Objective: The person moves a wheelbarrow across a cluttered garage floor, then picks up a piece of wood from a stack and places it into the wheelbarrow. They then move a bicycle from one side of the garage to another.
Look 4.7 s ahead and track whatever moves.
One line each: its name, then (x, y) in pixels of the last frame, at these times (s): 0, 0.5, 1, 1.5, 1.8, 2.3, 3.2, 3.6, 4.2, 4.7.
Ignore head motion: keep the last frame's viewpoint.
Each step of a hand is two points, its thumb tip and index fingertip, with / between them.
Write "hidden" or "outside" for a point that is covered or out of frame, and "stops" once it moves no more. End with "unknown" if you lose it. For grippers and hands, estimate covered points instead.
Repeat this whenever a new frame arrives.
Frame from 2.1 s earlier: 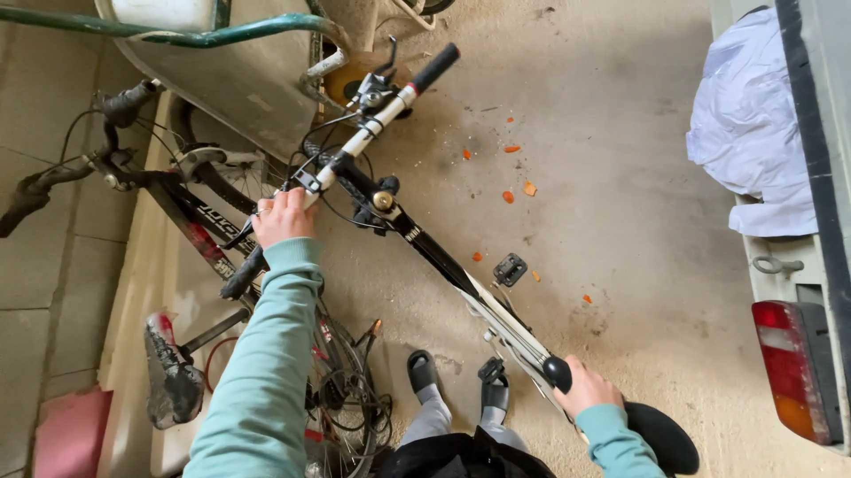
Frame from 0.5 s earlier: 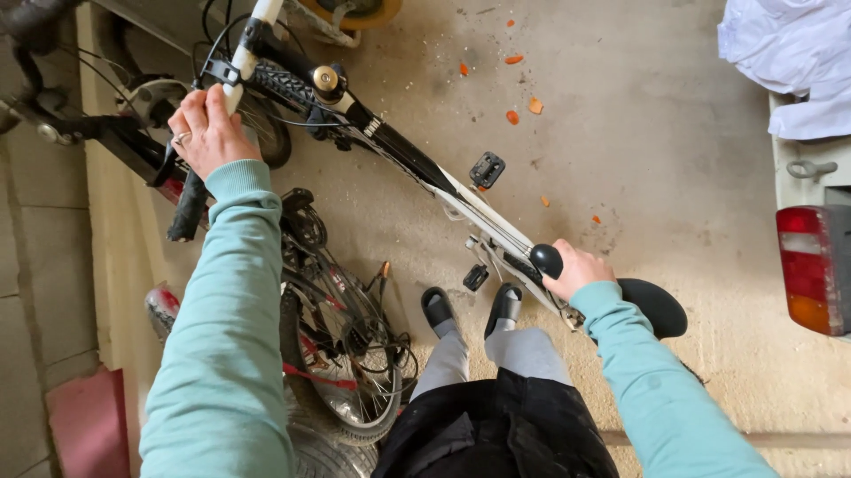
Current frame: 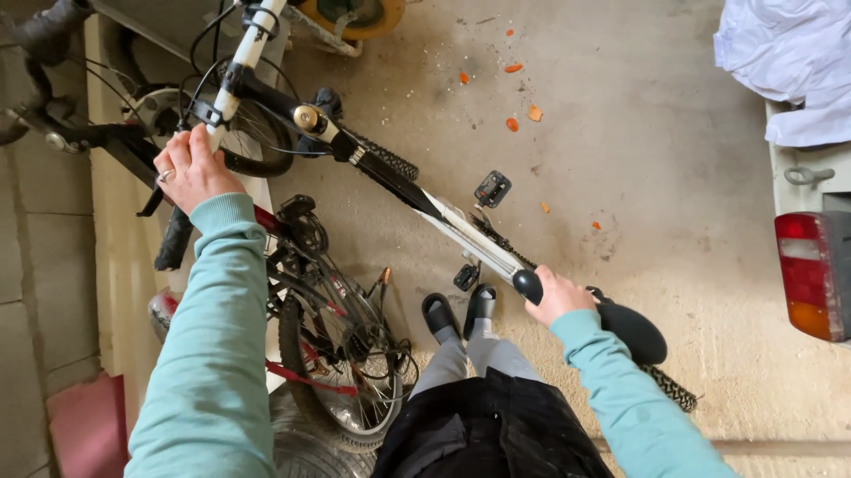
white and black bicycle: (428, 210) (417, 221) (411, 222) (419, 226) (419, 226) (419, 226) (419, 226) (418, 232) (420, 230) (425, 234)
left hand: (219, 155)/(201, 128) (197, 172)/(179, 148) (324, 252)/(335, 236) (487, 341)/(494, 332) (482, 344)/(487, 332) (498, 366)/(503, 370) (556, 390)/(552, 383) (541, 363)/(522, 359) (549, 356)/(532, 357) (547, 394)/(547, 396)
right hand: (524, 301)/(538, 283) (511, 310)/(524, 290) (523, 330)/(530, 290) (645, 349)/(650, 320) (744, 374)/(743, 365) (746, 404)/(734, 396) (720, 376)/(708, 365) (703, 345)/(692, 336) (616, 268)/(604, 262) (503, 165)/(491, 169)

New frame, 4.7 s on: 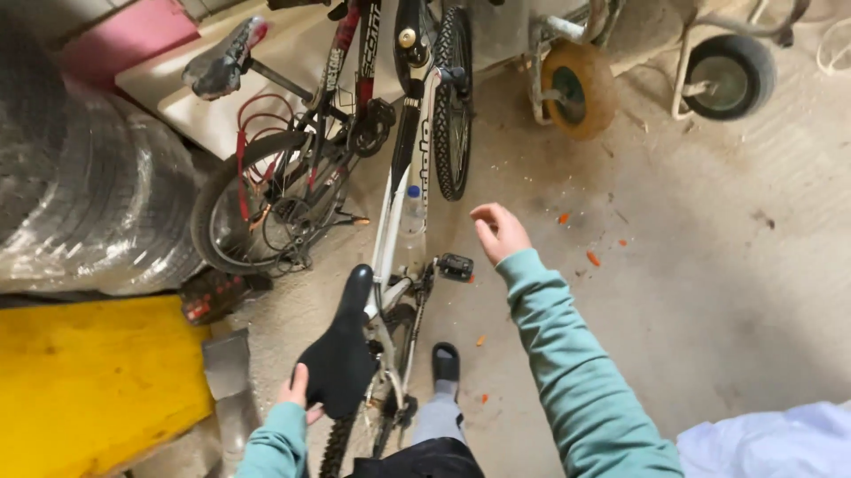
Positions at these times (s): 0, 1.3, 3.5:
white and black bicycle: (403, 199) (407, 202) (373, 184)
left hand: (302, 362)/(302, 371) (309, 359)/(322, 380) (194, 336)/(217, 369)
right hand: (480, 224)/(474, 218) (436, 194)/(426, 191) (545, 11)/(559, 15)

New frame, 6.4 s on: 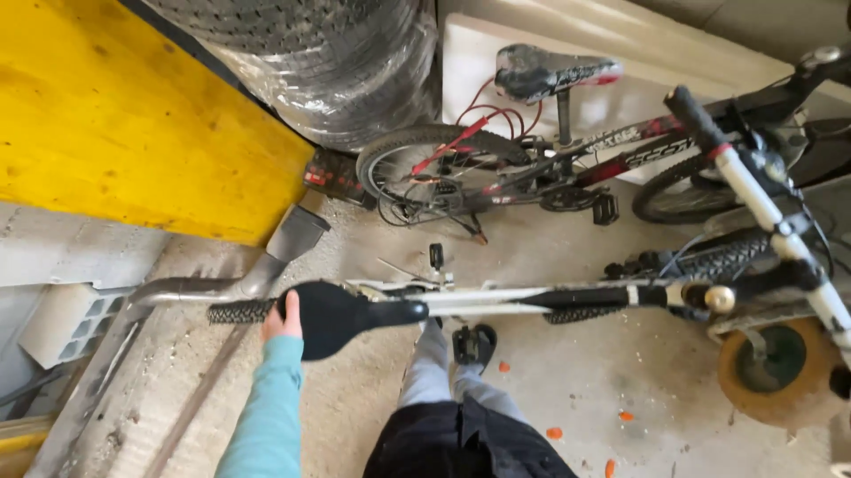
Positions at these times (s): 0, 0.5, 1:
white and black bicycle: (525, 303) (537, 328) (540, 334)
left hand: (291, 291)/(279, 305) (298, 334)/(294, 340) (306, 352)/(304, 357)

